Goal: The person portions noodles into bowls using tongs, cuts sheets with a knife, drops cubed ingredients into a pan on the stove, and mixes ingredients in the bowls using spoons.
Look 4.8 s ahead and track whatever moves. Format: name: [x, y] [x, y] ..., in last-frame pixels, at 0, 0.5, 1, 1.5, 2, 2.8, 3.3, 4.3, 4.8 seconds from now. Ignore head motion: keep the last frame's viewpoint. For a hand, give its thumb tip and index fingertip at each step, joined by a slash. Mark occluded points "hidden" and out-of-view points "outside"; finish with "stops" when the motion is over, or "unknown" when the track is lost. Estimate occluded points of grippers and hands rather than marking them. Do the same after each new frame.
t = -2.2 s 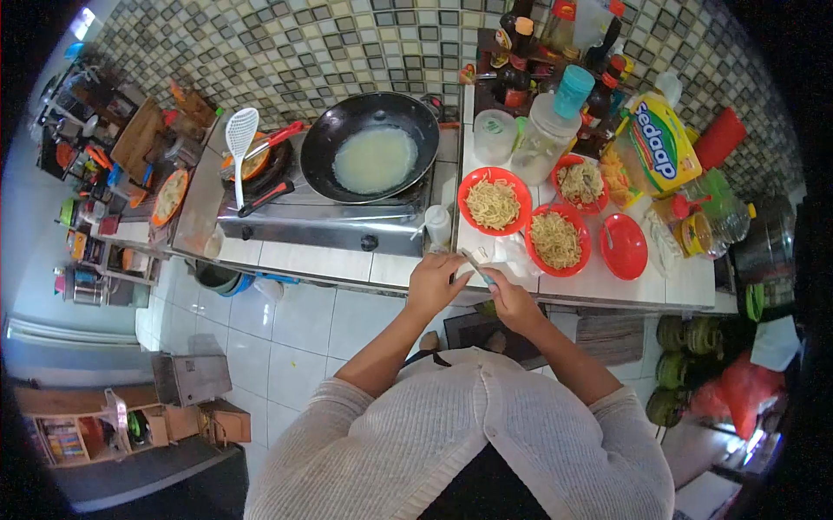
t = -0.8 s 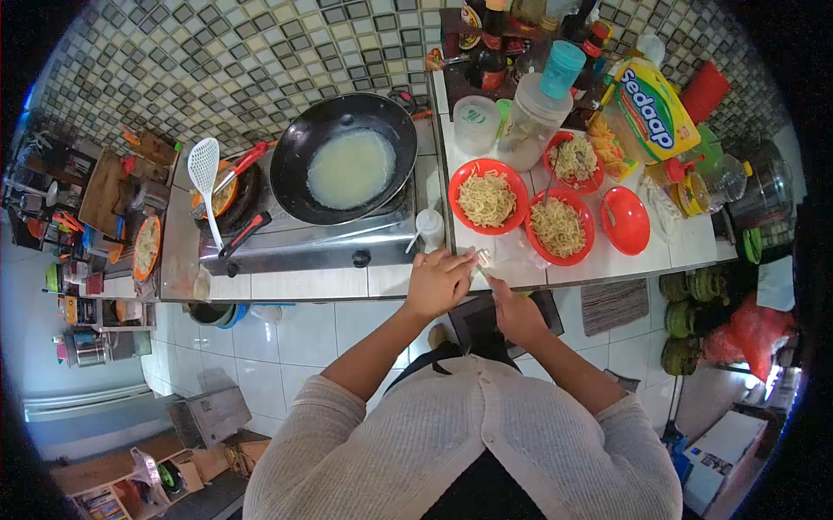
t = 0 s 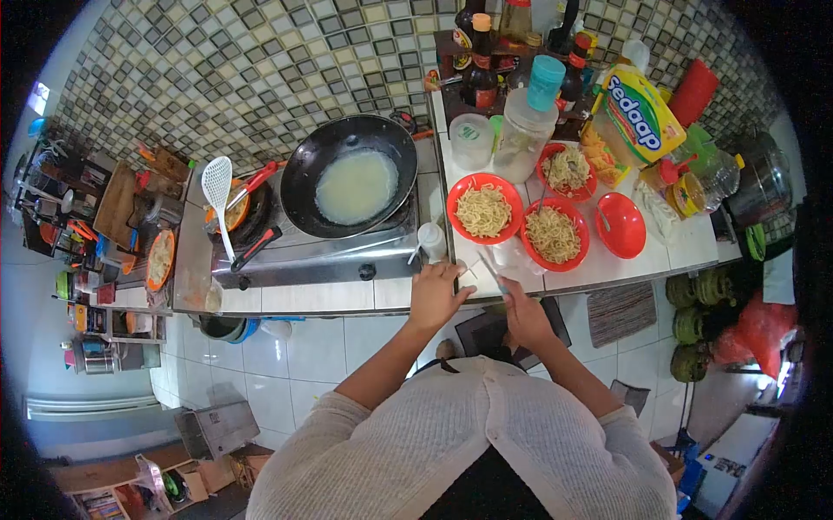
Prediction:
knife with light blue handle: [495, 274] [544, 285] [577, 281] [589, 279] [571, 291] [506, 280] [502, 273] [583, 291] [613, 279]
stack of white dough sheets: [466, 274] [477, 266] [474, 265] [482, 258] [475, 265] [473, 269] [479, 270] stops
left hand: [472, 289]/[462, 271] [471, 283]/[461, 273] [487, 271]/[470, 265] [500, 270]/[485, 254] [491, 274]/[481, 259] [489, 275]/[480, 260] [492, 277]/[486, 262] [495, 247]/[477, 253] [485, 257]/[460, 254]
right hand: [506, 299]/[503, 280] [557, 306]/[554, 286] [593, 296]/[583, 279] [606, 288]/[594, 275] [585, 299]/[571, 285] [517, 294]/[507, 273] [515, 294]/[507, 277] [595, 306]/[584, 288] [624, 293]/[613, 274]

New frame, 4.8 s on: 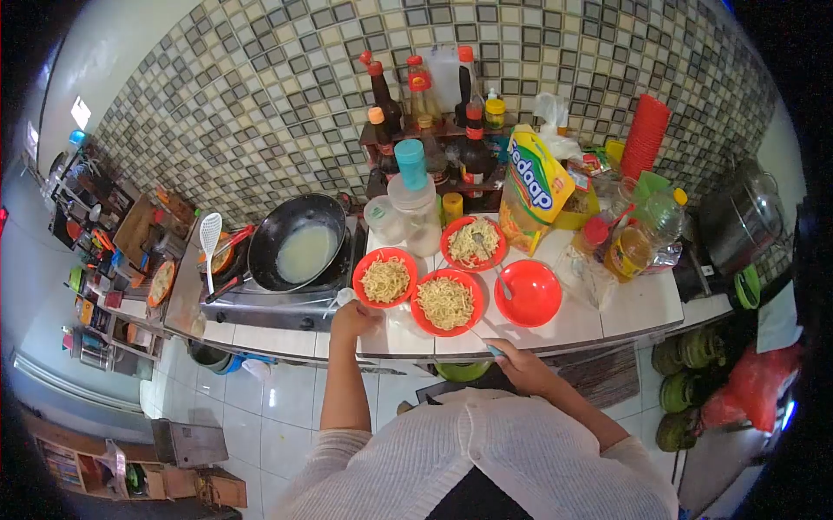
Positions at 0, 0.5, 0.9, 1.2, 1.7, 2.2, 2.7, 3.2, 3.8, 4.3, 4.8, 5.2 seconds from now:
knife with light blue handle: [487, 346] [477, 349] [464, 352] [429, 352] [389, 360] [398, 382] [394, 377] [395, 355] [406, 376] [491, 356] [490, 332] [487, 333]
left hand: [382, 319]/[365, 315] [367, 313]/[353, 318] [355, 318]/[351, 322] [305, 327]/[304, 328] [293, 316]/[296, 316] [318, 306]/[320, 305] [307, 301]/[308, 300] [361, 347]/[366, 324] [369, 334]/[375, 322] [372, 336]/[366, 325] stops
right hand: [498, 360]/[489, 340] [487, 363]/[477, 344] [470, 370]/[463, 351] [430, 368]/[428, 349] [384, 389]/[387, 367] [387, 406]/[395, 387] [380, 400]/[391, 381] [380, 374]/[389, 359] [395, 398]/[402, 384] [481, 374]/[491, 356] [489, 351]/[487, 325] [496, 352]/[486, 330]

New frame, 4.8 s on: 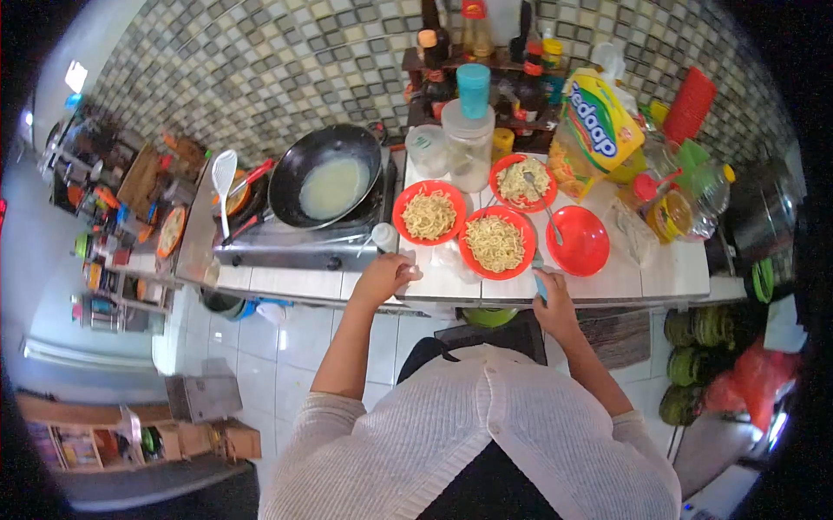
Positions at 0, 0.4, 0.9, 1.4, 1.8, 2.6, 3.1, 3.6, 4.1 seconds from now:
stack of white dough sheets: [411, 266] [411, 266] [517, 273] [521, 282] [528, 280] [441, 293] [359, 283] [343, 272] [340, 282]
left hand: [414, 277]/[408, 267] [420, 270]/[412, 264] [514, 262]/[520, 258] [507, 267]/[529, 275] [527, 279]/[533, 287] [424, 292]/[446, 280] [341, 290]/[339, 279] [317, 279]/[318, 261] [310, 282]/[317, 272]
right hand: [539, 298]/[539, 270] [547, 300]/[539, 276] [525, 287]/[526, 254] [525, 294]/[526, 266] [533, 290]/[531, 265] [433, 306]/[416, 284] [342, 290]/[344, 281] [329, 273]/[335, 272] [323, 284]/[337, 280]

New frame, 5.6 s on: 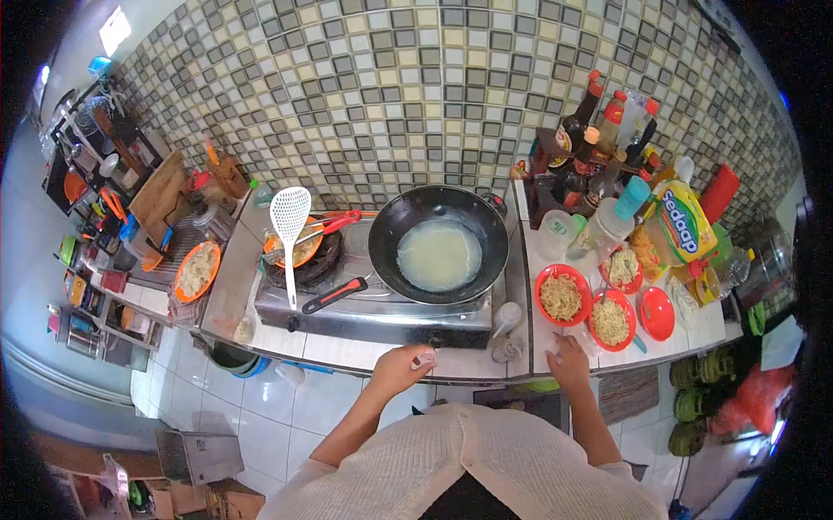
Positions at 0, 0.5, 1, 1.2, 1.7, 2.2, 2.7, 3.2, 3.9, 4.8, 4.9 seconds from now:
stack of white dough sheets: hidden hidden hidden hidden hidden hidden [593, 349] [529, 307] [460, 238] [429, 261] [433, 265]
left hand: [435, 366]/[432, 354] [430, 344]/[426, 340] [461, 257]/[442, 225] [500, 259]/[473, 223] [565, 344]/[554, 333] [564, 349]/[555, 337] [621, 355]/[618, 339] [546, 321]/[531, 295] [376, 335]/[374, 325] [357, 324]/[355, 316] [354, 325]/[353, 318]
right hand: [547, 355]/[555, 335] [564, 362]/[567, 345] [597, 356]/[596, 342] [620, 359]/[618, 347] [663, 334]/[661, 328] [657, 324]/[654, 317] [617, 317]/[603, 319] [541, 303]/[527, 303] [451, 232]/[447, 232] [419, 259]/[414, 254] [421, 263]/[415, 259]

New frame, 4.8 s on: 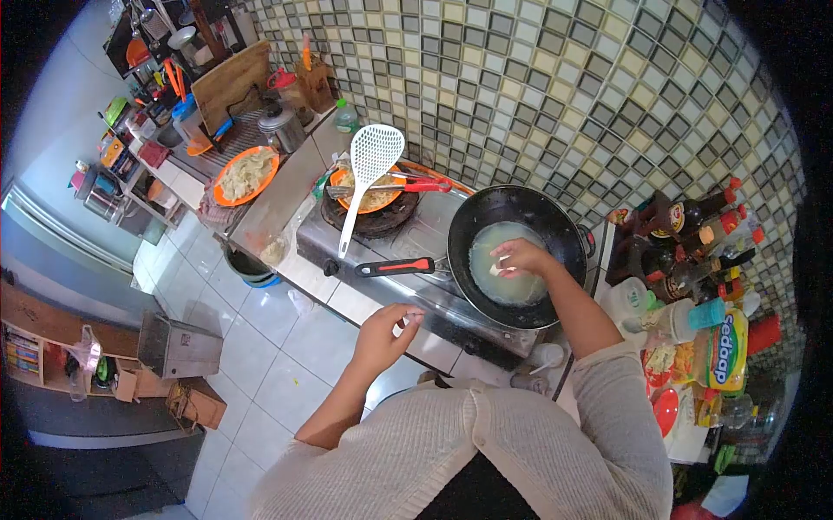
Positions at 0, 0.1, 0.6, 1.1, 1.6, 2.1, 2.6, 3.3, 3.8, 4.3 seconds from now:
stack of white dough sheets: [501, 266] [504, 274] [529, 264] [518, 241] [511, 270] stops
left hand: [418, 322]/[420, 311] [415, 321]/[416, 311] [410, 323]/[412, 313] [413, 324]/[414, 314] [416, 328]/[418, 318] [460, 329]/[462, 320] [532, 375]/[530, 365] [599, 406]/[589, 407] [596, 413]/[588, 412] [643, 406]/[637, 398]
right hand: [496, 264]/[492, 256] [498, 270]/[491, 262] [527, 275]/[521, 267] [516, 250]/[513, 239] [545, 253]/[543, 247] [548, 258]/[535, 244] [606, 288]/[599, 276] [698, 420]/[694, 411] [684, 425]/[684, 417] [664, 409]/[669, 399]

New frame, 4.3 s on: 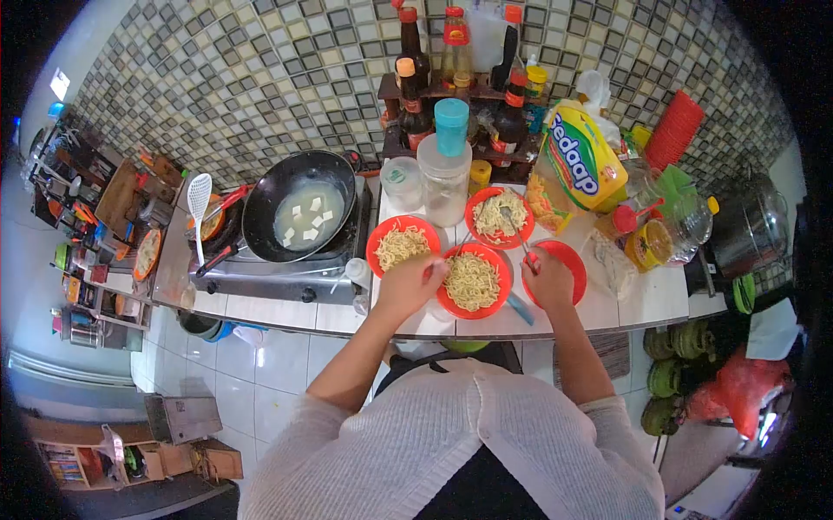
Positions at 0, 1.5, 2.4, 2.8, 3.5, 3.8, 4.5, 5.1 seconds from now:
metal spoon: [521, 238] [506, 246] [533, 222] [537, 222] [539, 221] [530, 222] [517, 241] [530, 226]
metal spoon: [457, 252] [481, 201] [494, 211] [511, 217] [504, 196] [499, 207] [480, 213] [486, 208]
left hand: [446, 273]/[440, 267] [481, 194]/[468, 194] [483, 197]/[472, 195] [494, 200]/[487, 189] [490, 178]/[485, 174] [495, 195]/[483, 194] [470, 200]/[471, 206] [477, 198]/[470, 194]
right hand: [527, 267]/[532, 253] [519, 263]/[516, 251] [559, 218]/[553, 222] [562, 222]/[555, 223] [562, 238]/[557, 228] [551, 233]/[546, 228] [540, 269]/[535, 260] [555, 225]/[548, 228]

